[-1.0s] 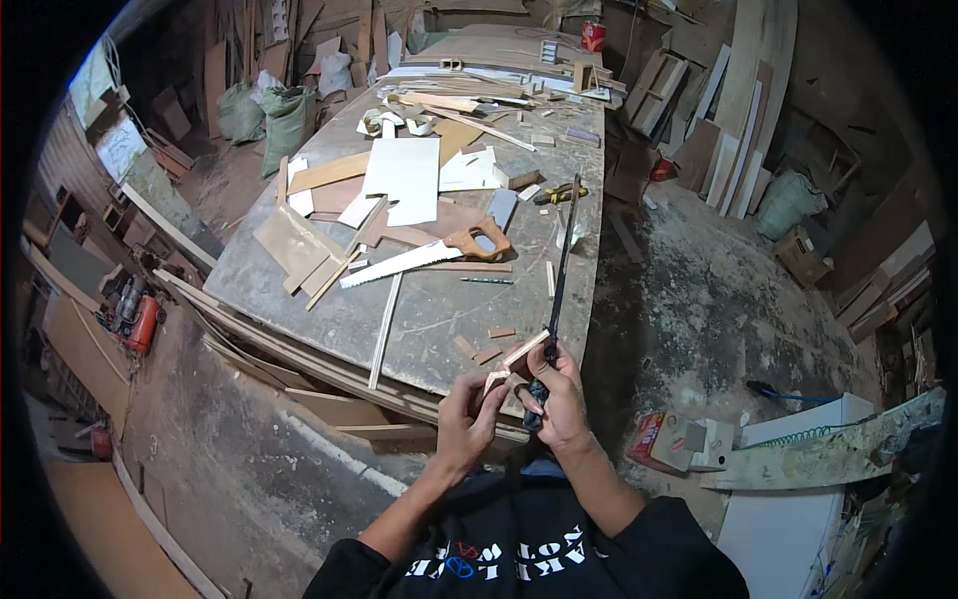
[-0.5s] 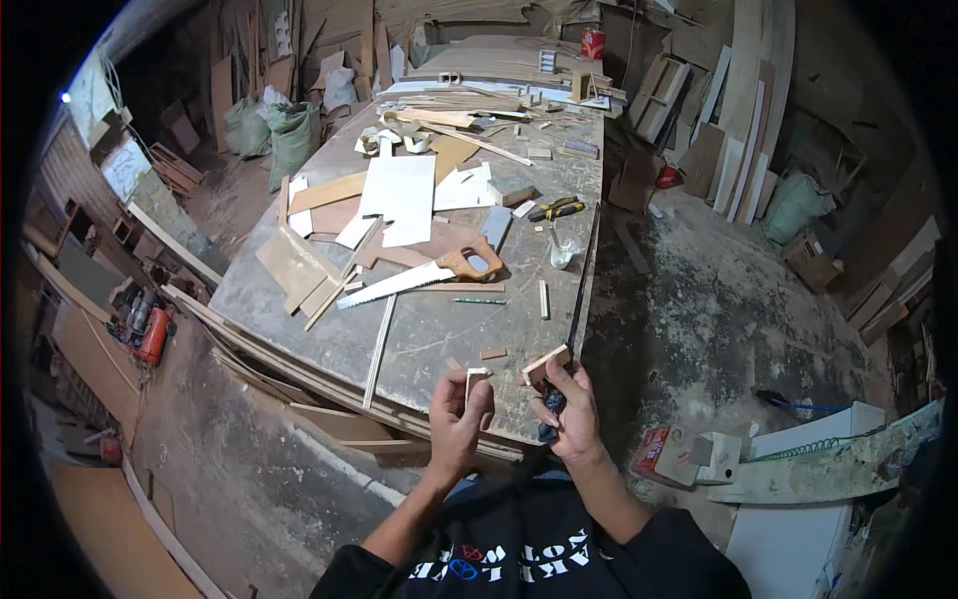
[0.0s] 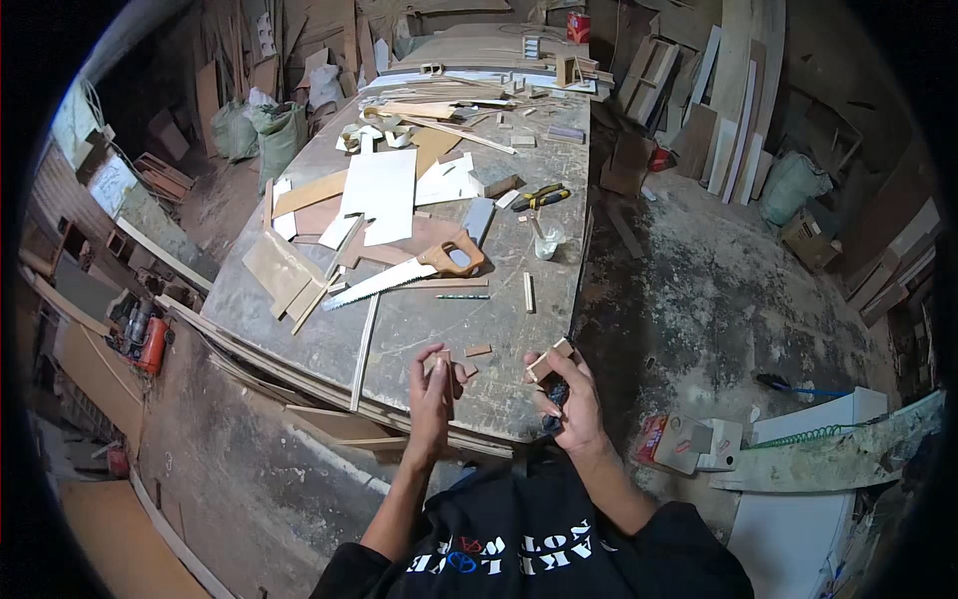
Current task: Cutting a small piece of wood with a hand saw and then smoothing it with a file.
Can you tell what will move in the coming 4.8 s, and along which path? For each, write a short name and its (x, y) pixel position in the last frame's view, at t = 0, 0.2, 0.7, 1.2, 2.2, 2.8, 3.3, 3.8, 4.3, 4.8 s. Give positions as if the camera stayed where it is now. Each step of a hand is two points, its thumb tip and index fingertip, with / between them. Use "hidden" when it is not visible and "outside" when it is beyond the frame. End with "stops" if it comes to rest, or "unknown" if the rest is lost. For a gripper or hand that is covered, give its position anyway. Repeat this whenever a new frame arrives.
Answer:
narrow black-handled saw: (575, 314) (579, 317) (606, 339) (591, 335) (606, 358) (601, 358) (562, 352) (474, 401) (468, 322) (470, 338)
longer wooden strip: (445, 371) (432, 379) (447, 383) (434, 382) hidden (420, 335) stops
small pale-edged wood block: (549, 359) (560, 363) (585, 370) (570, 370) (584, 388) (579, 388) (533, 385) (451, 413) hidden hidden
small reddish wood piece: (477, 350) (477, 350) (477, 350) (477, 350) (477, 350) (477, 350) (477, 350) (477, 350) (477, 350) (507, 342)
left hand: (443, 363)/(444, 347) (426, 360)/(430, 347) (443, 361)/(436, 340) (428, 359)/(424, 349) (403, 310)/(401, 315) (393, 329)/(388, 332) (473, 388)/(477, 378) (440, 396)/(445, 387) (470, 366)/(460, 350) (471, 379)/(473, 357)
right hand: (557, 355)/(550, 352) (567, 359)/(562, 356) (592, 363)/(590, 363) (574, 365)/(575, 362) (590, 381)/(591, 381) (584, 381)/(584, 379) (530, 385)/(539, 379) (478, 409)/(481, 392) (490, 368)/(486, 346) (486, 369)/(481, 359)

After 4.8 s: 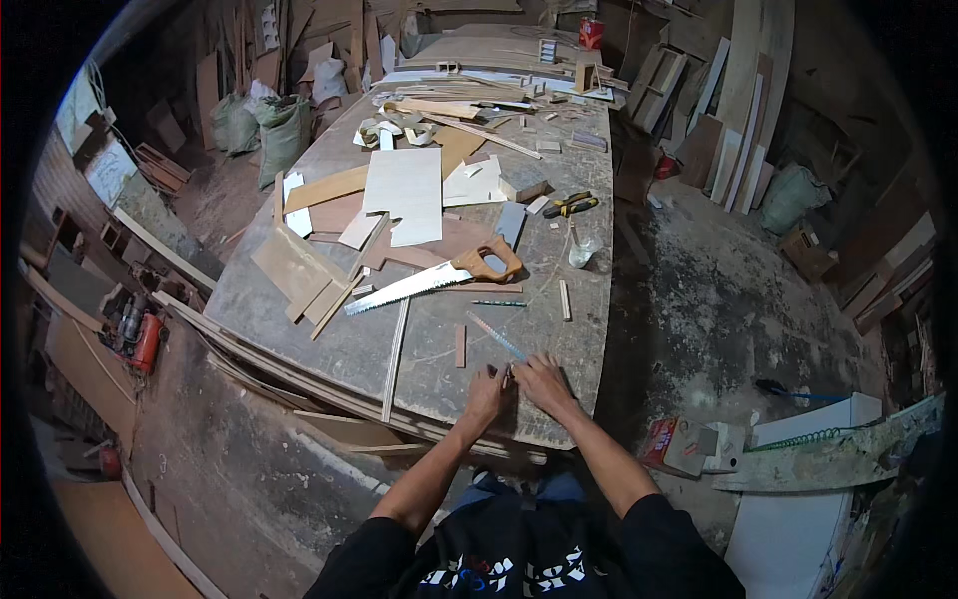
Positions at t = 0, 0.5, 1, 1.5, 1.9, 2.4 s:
narrow black-handled saw: (506, 346) (510, 353) (603, 349) (620, 216) (623, 150) (571, 99)
small reddish wood piece: (546, 350) (578, 341) (611, 332) (648, 199) (632, 148) hidden
small reddish wood piece: hidden hidden (585, 336) (624, 206) (608, 171) (581, 132)
left hand: (504, 386)/(506, 365) (526, 372)/(506, 368) (587, 340)/(568, 335) (629, 210)/(616, 208) (615, 168)/(601, 172) (586, 130)/(572, 135)
right hand: (522, 377)/(517, 366) (537, 372)/(534, 367) (602, 343)/(601, 333) (644, 209)/(642, 204) (631, 156)/(630, 153) (588, 105)/(584, 100)

